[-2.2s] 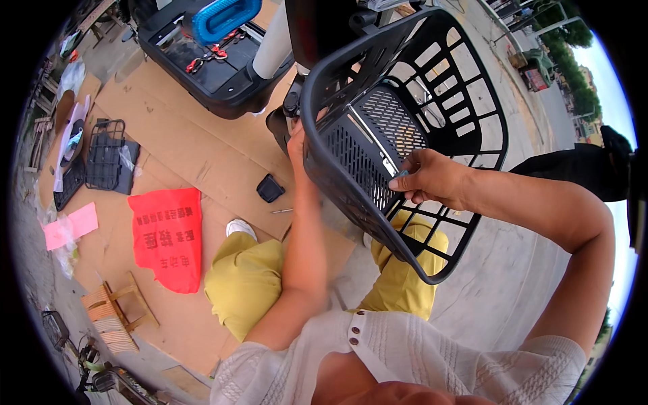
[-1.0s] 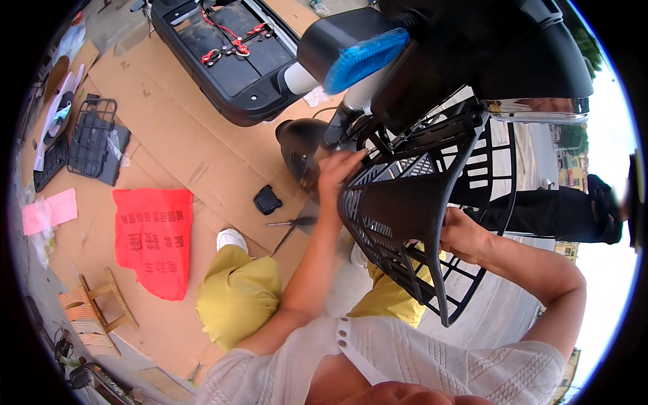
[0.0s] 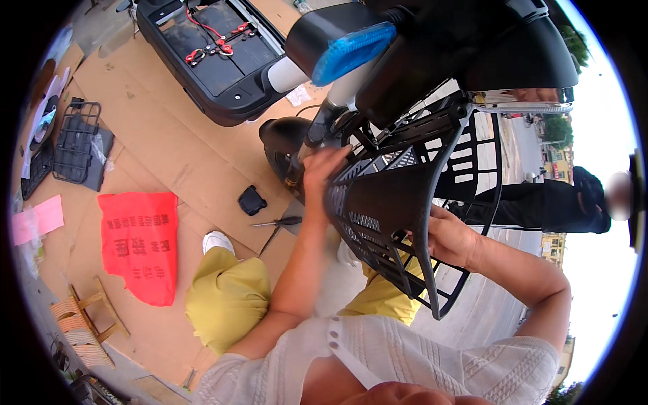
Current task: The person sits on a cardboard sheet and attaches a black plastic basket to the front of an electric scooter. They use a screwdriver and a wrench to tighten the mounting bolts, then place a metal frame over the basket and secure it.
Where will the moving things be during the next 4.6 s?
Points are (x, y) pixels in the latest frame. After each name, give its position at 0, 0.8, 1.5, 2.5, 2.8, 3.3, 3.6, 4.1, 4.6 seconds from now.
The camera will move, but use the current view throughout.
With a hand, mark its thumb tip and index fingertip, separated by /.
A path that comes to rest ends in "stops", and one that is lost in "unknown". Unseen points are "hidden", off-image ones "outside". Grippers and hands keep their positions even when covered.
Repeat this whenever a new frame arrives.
right hand: (412, 207)/(411, 218) (402, 201)/(403, 226) (416, 201)/(406, 202) (396, 204)/(390, 198) (410, 198)/(403, 193) (404, 204)/(397, 197) (399, 193)/(391, 186) (406, 196)/(393, 194) (400, 187)/(393, 189)

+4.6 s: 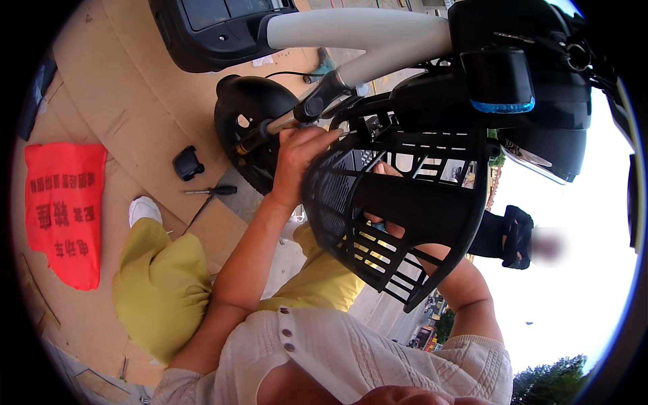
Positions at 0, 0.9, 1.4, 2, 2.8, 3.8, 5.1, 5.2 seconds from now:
black plastic basket: (394, 208) (396, 203) (401, 199) (402, 203) (398, 204) (398, 207) (379, 190) (378, 192)
right hand: (378, 181)/(372, 181) (342, 174)/(330, 175) (337, 189)/(325, 192) (339, 191)/(327, 193) (339, 191)/(327, 193) (350, 194)/(337, 195) (375, 176)/(371, 177) (377, 173)/(375, 170)

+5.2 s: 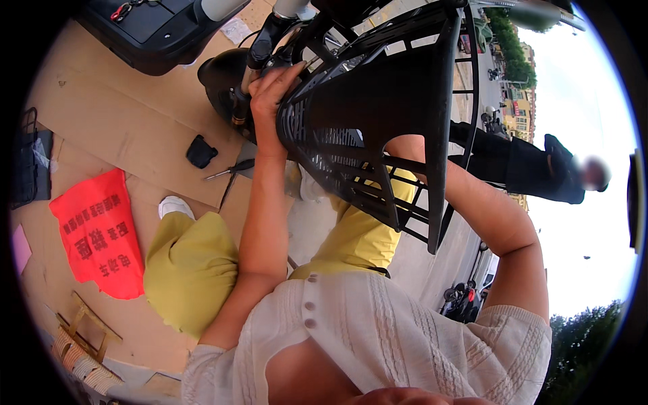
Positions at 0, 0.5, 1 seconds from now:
right hand: (366, 99)/(366, 97) (366, 111)/(357, 113) (364, 115)/(356, 104)

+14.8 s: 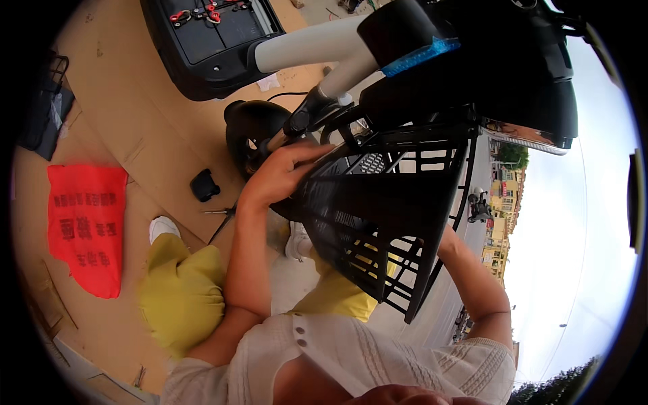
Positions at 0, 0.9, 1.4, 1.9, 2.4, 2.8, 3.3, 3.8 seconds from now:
black plastic basket: (385, 215) (384, 195) (385, 195) (386, 195) (383, 197) (383, 202) (375, 201) (378, 207)
left hand: (319, 167)/(334, 148) (303, 161)/(316, 140) (305, 160)/(316, 141) (307, 160)/(318, 141) (306, 160)/(318, 142) (308, 160)/(320, 141) (310, 160)/(325, 142) (331, 156)/(337, 144)

